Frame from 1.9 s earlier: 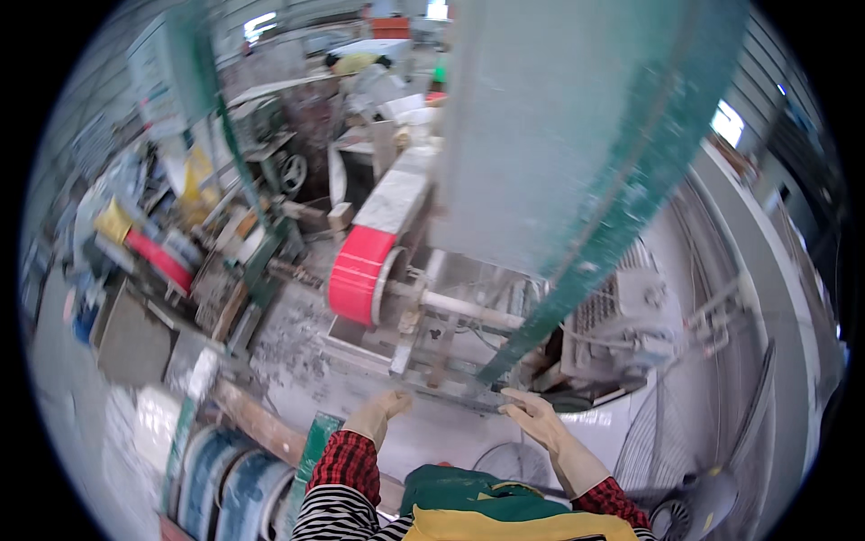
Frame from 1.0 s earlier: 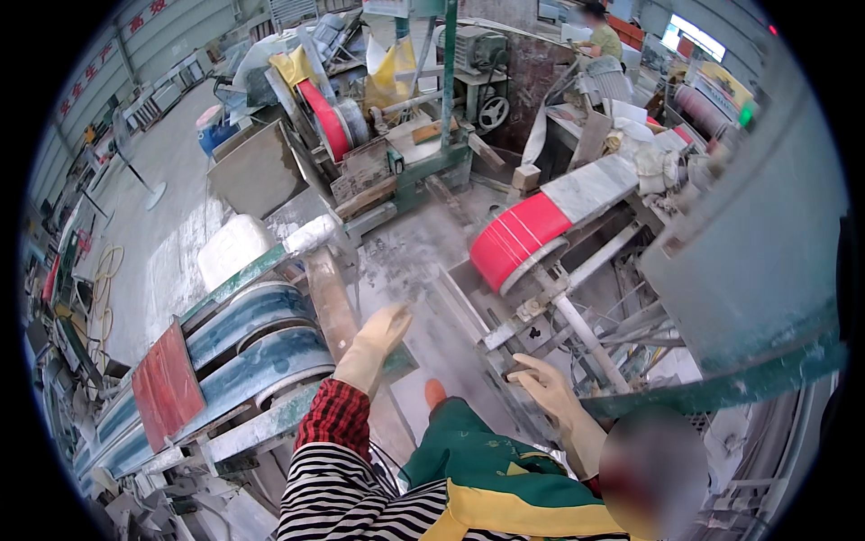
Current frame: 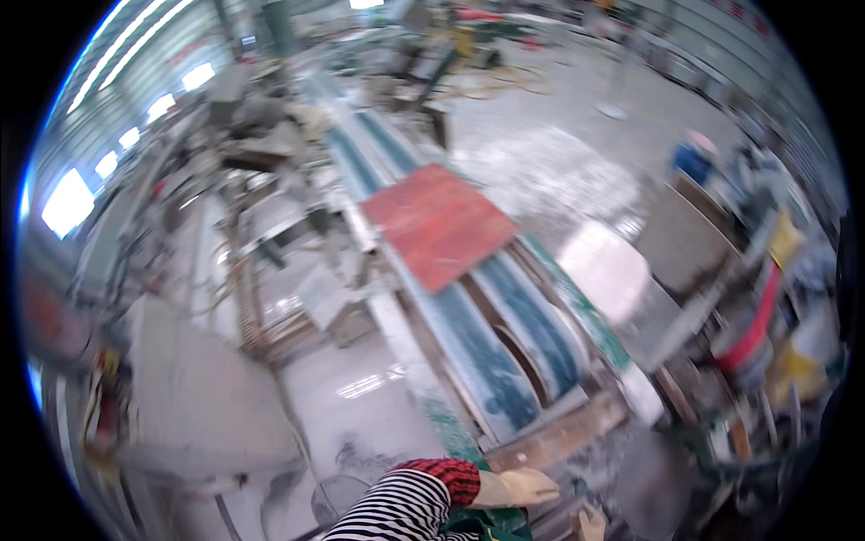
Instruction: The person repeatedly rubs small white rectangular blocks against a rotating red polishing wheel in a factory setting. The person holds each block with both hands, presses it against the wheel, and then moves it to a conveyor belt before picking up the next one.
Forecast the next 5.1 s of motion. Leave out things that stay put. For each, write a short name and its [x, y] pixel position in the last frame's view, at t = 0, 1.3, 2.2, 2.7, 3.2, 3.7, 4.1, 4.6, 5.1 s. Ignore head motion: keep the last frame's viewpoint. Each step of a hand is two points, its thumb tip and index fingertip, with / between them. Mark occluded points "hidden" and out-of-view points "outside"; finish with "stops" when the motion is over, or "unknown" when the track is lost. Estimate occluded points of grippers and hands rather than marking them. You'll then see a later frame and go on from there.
left hand: [552, 498]/[554, 492] [551, 473]/[541, 471] [663, 369]/[671, 356] [642, 378]/[645, 371] [628, 383]/[626, 377] [686, 338]/[680, 341] [724, 317]/[721, 321] [746, 291]/[744, 297] [785, 233]/[779, 232]
right hand: [580, 505]/[580, 495] [562, 392]/[555, 389] [653, 438]/[652, 428] [683, 461]/[686, 454] [689, 444]/[690, 438] [684, 470]/[684, 469] [661, 469]/[657, 469] [651, 445]/[651, 450] [622, 435]/[616, 443]

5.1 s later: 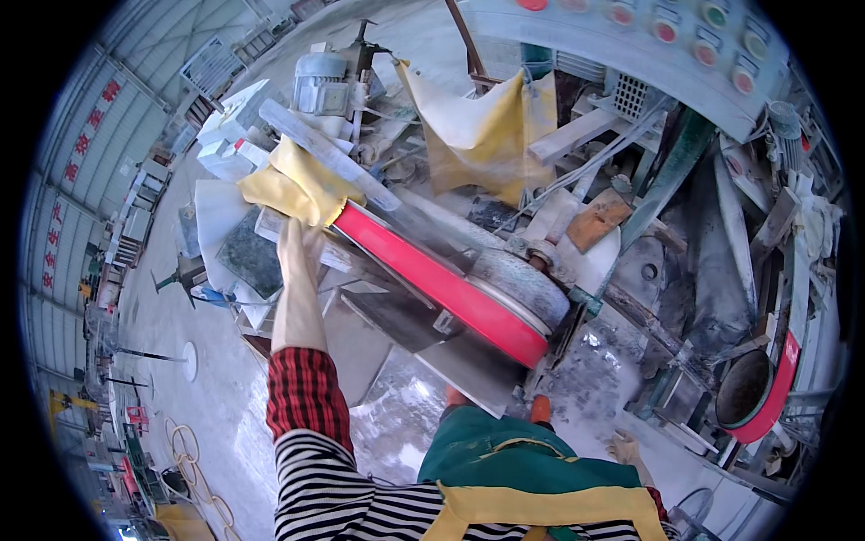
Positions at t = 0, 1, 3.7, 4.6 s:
long grey stone strip: [328, 154] [344, 168] [575, 268] [778, 494]
left hand: [296, 219]/[294, 218] [290, 123]/[290, 129] unknown
right hand: [612, 437]/[615, 429] [550, 490]/[560, 482] [558, 449]/[569, 438] [744, 469]/[765, 483]

